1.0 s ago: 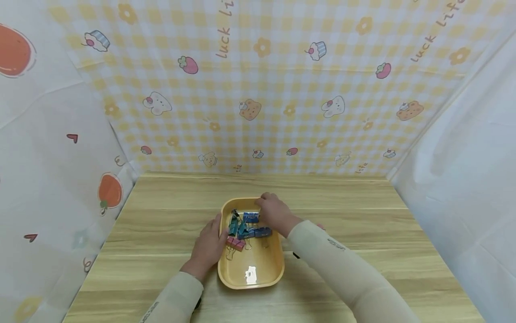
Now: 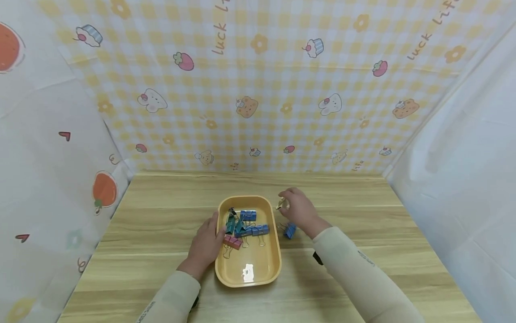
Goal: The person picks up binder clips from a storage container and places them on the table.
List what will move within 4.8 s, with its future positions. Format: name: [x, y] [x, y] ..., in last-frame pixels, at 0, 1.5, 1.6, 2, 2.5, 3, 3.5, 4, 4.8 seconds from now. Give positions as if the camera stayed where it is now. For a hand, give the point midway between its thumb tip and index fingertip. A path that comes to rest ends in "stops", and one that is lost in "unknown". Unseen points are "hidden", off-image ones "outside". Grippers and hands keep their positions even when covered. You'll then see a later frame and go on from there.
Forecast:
yellow binder clip: [281, 205] [327, 216] [328, 217] [330, 221] [330, 224] [329, 225] [330, 226] hidden hidden
right hand: [277, 204] [325, 216] [326, 217] [330, 221] [330, 224] [329, 227] [330, 228] [325, 217] [286, 199]

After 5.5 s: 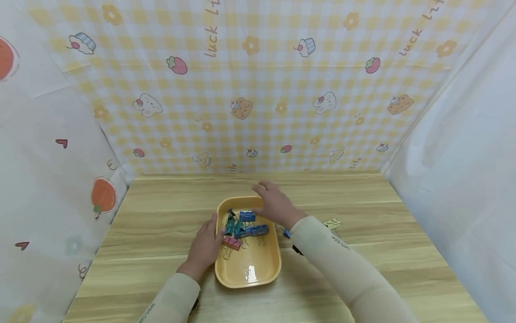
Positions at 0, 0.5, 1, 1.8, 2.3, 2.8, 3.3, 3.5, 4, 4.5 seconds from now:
right hand: [249, 200] [233, 205] [226, 212] [224, 217] [223, 219] [223, 218] [223, 216] [223, 216] [221, 214] [222, 210]

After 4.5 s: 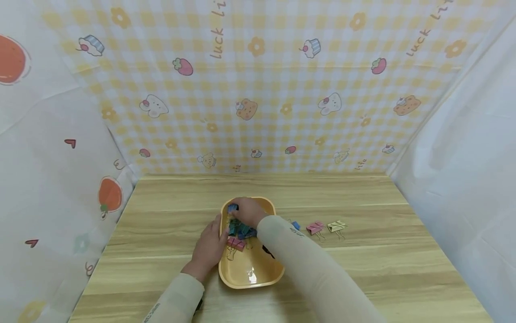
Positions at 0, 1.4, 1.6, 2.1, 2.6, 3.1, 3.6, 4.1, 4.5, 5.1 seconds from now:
blue binder clip: [233, 208] [247, 199] [253, 198] [276, 194] [303, 193] [324, 194] [342, 199] [354, 206] [357, 211] [360, 214]
right hand: [226, 210] [239, 200] [246, 199] [269, 196] [297, 193] [320, 194] [338, 199] [350, 207] [354, 213] [356, 214]

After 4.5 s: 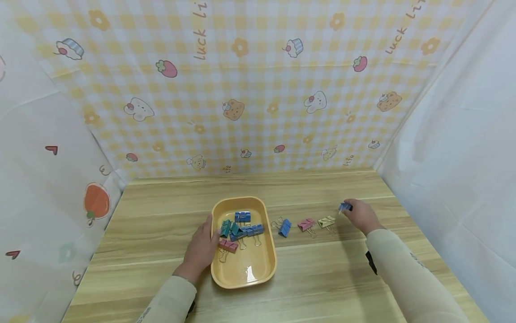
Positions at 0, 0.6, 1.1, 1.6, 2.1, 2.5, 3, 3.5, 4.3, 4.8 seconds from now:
blue binder clip: [345, 206] [348, 209] [347, 214] [346, 215] [346, 215] [344, 216] [342, 218] [341, 219] [342, 219] hidden
right hand: [342, 208] [345, 209] [345, 214] [344, 215] [345, 215] [344, 214] [348, 213] [344, 215] [345, 223] unknown

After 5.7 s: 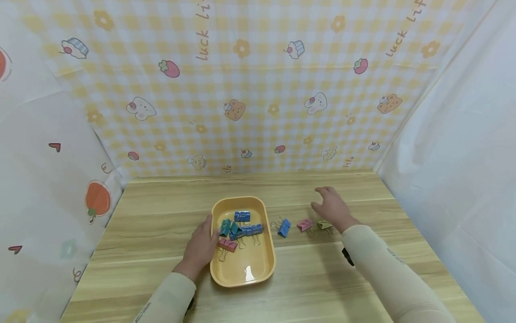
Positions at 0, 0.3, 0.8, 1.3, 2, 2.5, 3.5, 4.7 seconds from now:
right hand: [312, 197] [293, 199] [262, 205] [238, 214] [223, 222] [218, 227] [218, 234] [216, 222]

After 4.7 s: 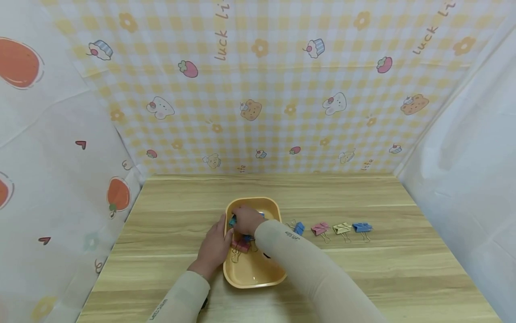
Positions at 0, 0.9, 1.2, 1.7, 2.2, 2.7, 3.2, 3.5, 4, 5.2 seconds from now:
teal binder clip: [233, 221] [236, 210] [236, 212] [239, 215] [244, 213] [250, 213] [256, 210] [263, 207] [282, 198] [334, 196]
right hand: [229, 222] [231, 211] [231, 213] [233, 216] [236, 215] [243, 216] [249, 211] [256, 208] [274, 199] [329, 194]

